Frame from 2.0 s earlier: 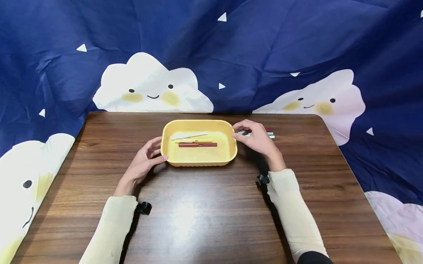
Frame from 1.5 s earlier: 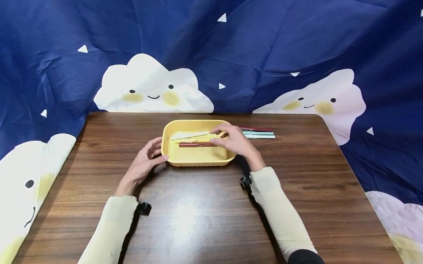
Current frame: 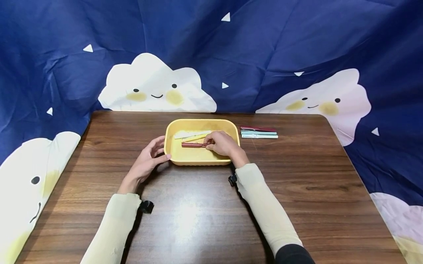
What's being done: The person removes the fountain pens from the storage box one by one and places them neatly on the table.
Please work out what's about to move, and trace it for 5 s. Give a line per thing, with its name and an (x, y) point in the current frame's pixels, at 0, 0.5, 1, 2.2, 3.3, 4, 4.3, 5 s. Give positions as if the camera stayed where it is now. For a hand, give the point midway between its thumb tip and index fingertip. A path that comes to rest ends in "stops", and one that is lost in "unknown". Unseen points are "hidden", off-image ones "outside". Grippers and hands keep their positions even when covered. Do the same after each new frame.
dark red fountain pen: (200, 145) (199, 142) (201, 138) (224, 133) (243, 136) (254, 136) (259, 137) (262, 138)
right hand: (210, 146) (209, 142) (212, 140) (234, 135) (253, 138) (263, 138) (268, 139) (272, 141)

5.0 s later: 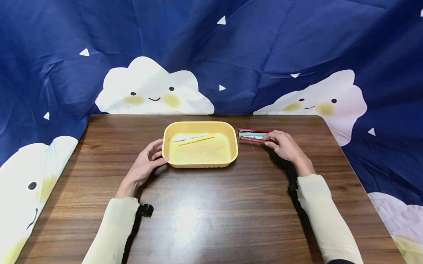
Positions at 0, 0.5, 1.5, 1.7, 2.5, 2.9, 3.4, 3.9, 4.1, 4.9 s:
dark red fountain pen: (258, 140) (259, 142) (260, 144) (264, 150) stops
right hand: (269, 142) (270, 143) (270, 141) (267, 138) (256, 135) (244, 133) (225, 136) (214, 138) (211, 138) (207, 139)

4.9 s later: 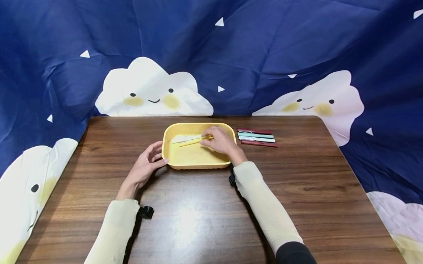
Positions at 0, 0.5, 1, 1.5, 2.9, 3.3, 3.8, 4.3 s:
yellow fountain pen: (196, 141) (197, 142) (197, 145) (195, 145) (204, 135) (212, 132) (221, 133) (233, 134)
right hand: (206, 140) (207, 141) (208, 146) (206, 145) (219, 137) (226, 134) (235, 135) (247, 136)

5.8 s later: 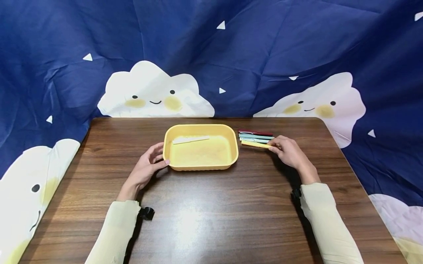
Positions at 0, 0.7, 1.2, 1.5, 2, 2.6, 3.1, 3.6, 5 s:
right hand: (273, 147) (272, 149) (271, 149) (271, 149) (273, 149) (273, 147) (269, 143) (256, 142) (211, 152)

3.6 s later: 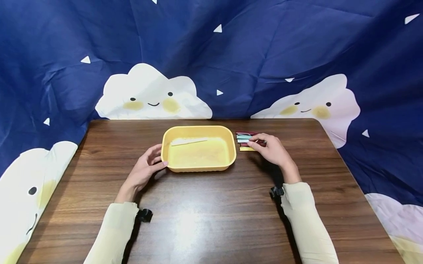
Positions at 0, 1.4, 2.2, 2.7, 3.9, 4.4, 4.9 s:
white fountain pen: hidden hidden (194, 164) (198, 162) (200, 152) (206, 150) (214, 149)
right hand: (254, 143) (209, 153) (205, 162) (208, 162) (208, 154) (215, 151) (223, 150)

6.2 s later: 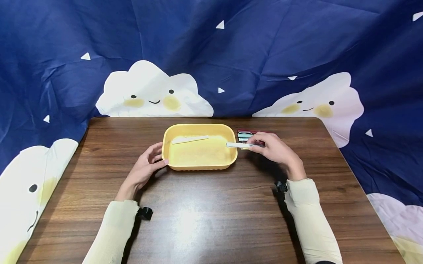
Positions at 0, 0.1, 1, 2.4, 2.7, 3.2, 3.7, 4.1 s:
white fountain pen: (245, 145) (246, 146) (257, 149) stops
right hand: (253, 148) (255, 148) (265, 150) (266, 151) (266, 152) (267, 151) (263, 146) (256, 143)

